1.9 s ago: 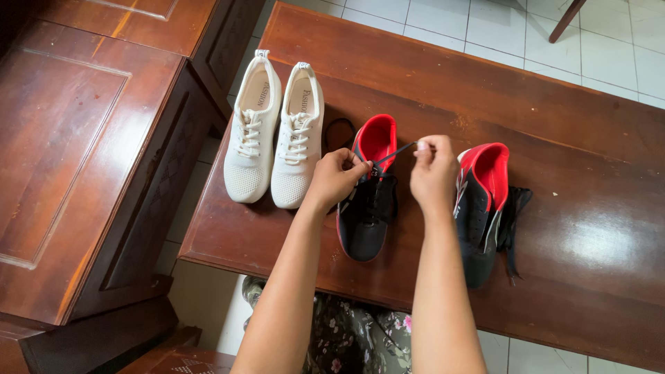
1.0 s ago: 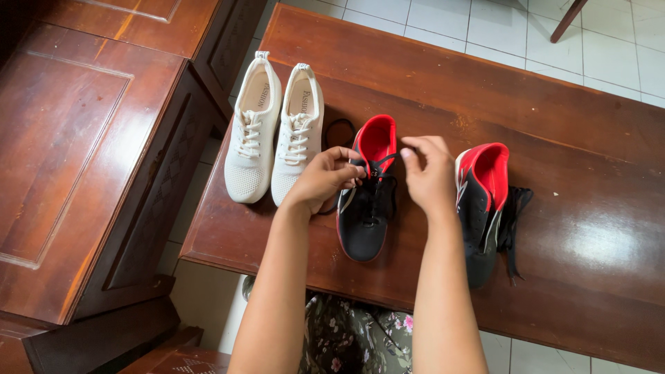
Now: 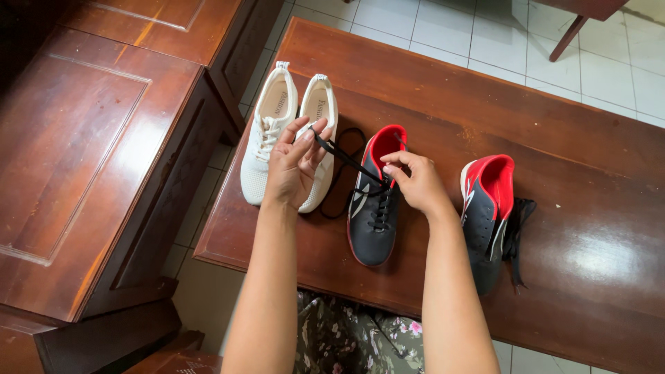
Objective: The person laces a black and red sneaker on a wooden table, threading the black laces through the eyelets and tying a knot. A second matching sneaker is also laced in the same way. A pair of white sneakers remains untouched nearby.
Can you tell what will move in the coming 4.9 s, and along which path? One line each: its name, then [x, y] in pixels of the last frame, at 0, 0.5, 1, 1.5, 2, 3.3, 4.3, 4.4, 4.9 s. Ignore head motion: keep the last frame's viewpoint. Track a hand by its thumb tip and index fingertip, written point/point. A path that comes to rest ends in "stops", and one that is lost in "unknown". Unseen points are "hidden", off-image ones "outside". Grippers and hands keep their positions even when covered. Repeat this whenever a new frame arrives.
black shoelace: [362, 177] [368, 177] [376, 178] [372, 179] [370, 177] [385, 179] [377, 179] [376, 180] [385, 176]
left hand: [308, 135]/[306, 119] [314, 133]/[314, 119] [333, 141]/[335, 129] [333, 141]/[340, 132] [331, 142]/[338, 132] [364, 159]/[372, 152] [365, 157]/[372, 146] [364, 158]/[371, 146] [370, 161]/[372, 146]
right hand: [387, 168]/[384, 159] [407, 150]/[402, 147] [443, 155]/[443, 151] [400, 169]/[397, 160] [392, 179]/[392, 173] [423, 165]/[419, 166] [381, 175]/[382, 172] [384, 173]/[383, 171] [407, 164]/[409, 167]

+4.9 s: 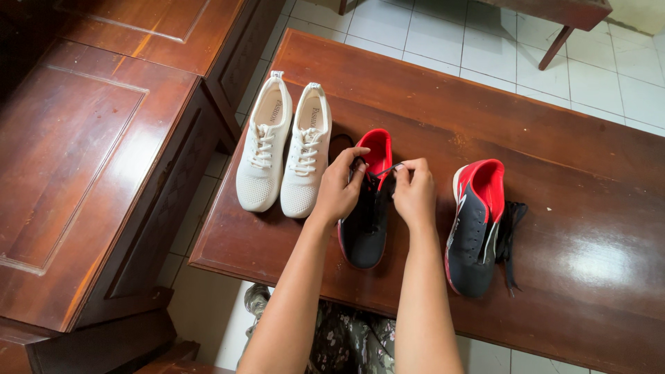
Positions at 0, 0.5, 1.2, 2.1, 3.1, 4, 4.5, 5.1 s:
black shoelace: [379, 179] [386, 176] [388, 178] [370, 190] [380, 181] [382, 181] [380, 184] [376, 185]
left hand: [364, 164]/[366, 150] [364, 168]/[366, 157] [363, 175]/[367, 173] [348, 185]/[368, 172] [349, 184]/[370, 174] [355, 185]/[361, 176] [367, 195]/[370, 181] [370, 171]/[373, 153]
right hand: [401, 167]/[403, 170] [427, 159]/[428, 161] [431, 172]/[436, 161] [376, 178]/[377, 177] [411, 152]/[409, 156] [410, 161]/[411, 156] [397, 171]/[396, 160] [379, 182]/[379, 174]

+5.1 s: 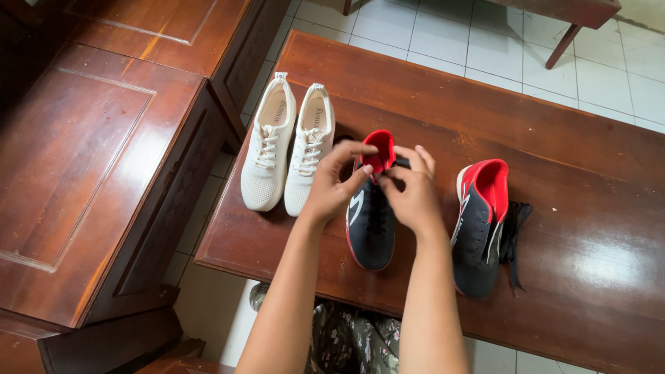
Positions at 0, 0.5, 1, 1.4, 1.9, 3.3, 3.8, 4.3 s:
black shoelace: [378, 184] [397, 176] [413, 173] [410, 177] [391, 175] [402, 191] [397, 197] [394, 190]
left hand: [371, 170]/[374, 152] [386, 183]/[391, 174] [378, 183]/[374, 182] [375, 184]/[375, 179] [398, 179]/[395, 179] [393, 206]/[388, 196] [373, 202]/[368, 195] [378, 195]/[381, 187]
right hand: [381, 181]/[381, 173] [423, 164]/[423, 155] [469, 158]/[458, 154] [462, 162]/[449, 166] [405, 166]/[393, 170] [423, 172]/[413, 169] [409, 191]/[407, 193] [397, 193]/[397, 197]

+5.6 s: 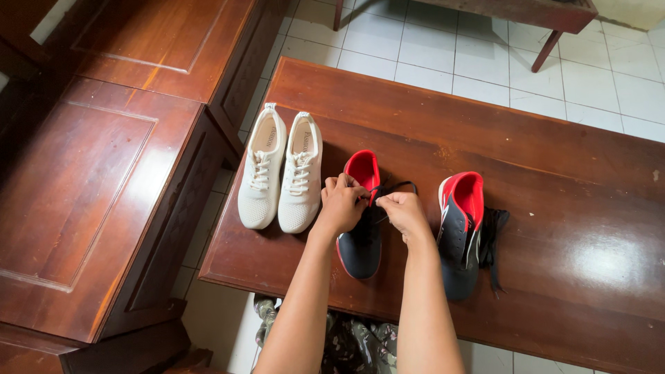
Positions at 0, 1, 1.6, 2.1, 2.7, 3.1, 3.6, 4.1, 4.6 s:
black shoelace: [376, 198] [375, 200] [373, 204] [373, 203] [369, 202] [359, 198] [355, 197] [366, 191] [376, 189]
left hand: [363, 206]/[368, 197] [364, 205]/[369, 196] [363, 201]/[365, 195] [365, 198]/[363, 197] [356, 180]/[352, 177] [328, 162]/[327, 164] [323, 154]/[329, 155] [360, 190]/[360, 170] [363, 195]/[359, 184]
right hand: [379, 199]/[378, 205] [378, 199]/[378, 204] [380, 192]/[375, 185] [382, 195]/[374, 189] [383, 196]/[372, 189] [381, 195]/[372, 189] [367, 199]/[371, 192] [374, 186]/[376, 184] [389, 173]/[392, 174]

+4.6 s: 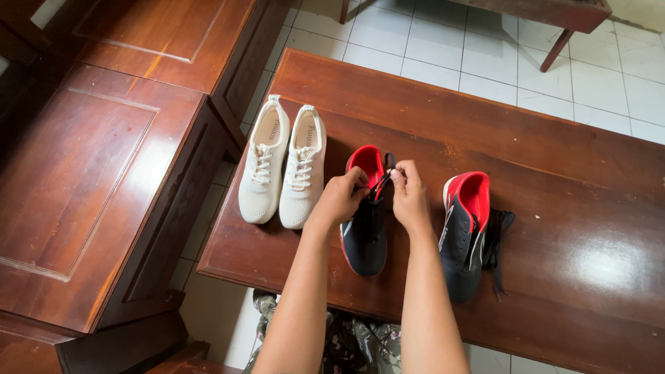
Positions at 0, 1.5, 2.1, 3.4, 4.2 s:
black shoelace: [380, 186] [385, 189] [395, 191] [380, 186] [367, 178]
left hand: [368, 191]/[364, 180] [384, 208]/[383, 198] [375, 179]/[376, 171] [371, 184]/[369, 181] [343, 149]/[347, 149]
right hand: [395, 170]/[398, 171] [393, 173]/[388, 184] [426, 178]/[428, 174] [397, 187]/[380, 180] [370, 190]/[373, 187]

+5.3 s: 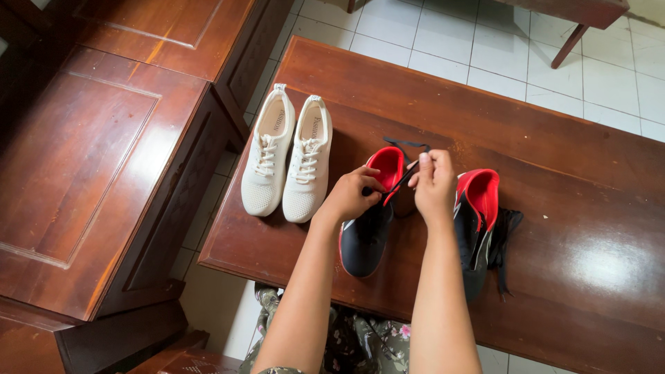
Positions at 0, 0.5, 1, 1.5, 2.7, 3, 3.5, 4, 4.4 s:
left hand: [377, 198]/[383, 190] [379, 194]/[380, 190] [375, 226]/[386, 208] [380, 195]/[379, 189] [379, 207]/[380, 201] [384, 189]/[379, 188] [382, 194]/[381, 190] [377, 201]/[382, 197] [379, 193]/[383, 189]
right hand: [423, 155]/[422, 160] [455, 152]/[449, 153] [432, 167]/[437, 164] [396, 205]/[401, 192] [393, 207]/[395, 200] [395, 205]/[394, 199] stops

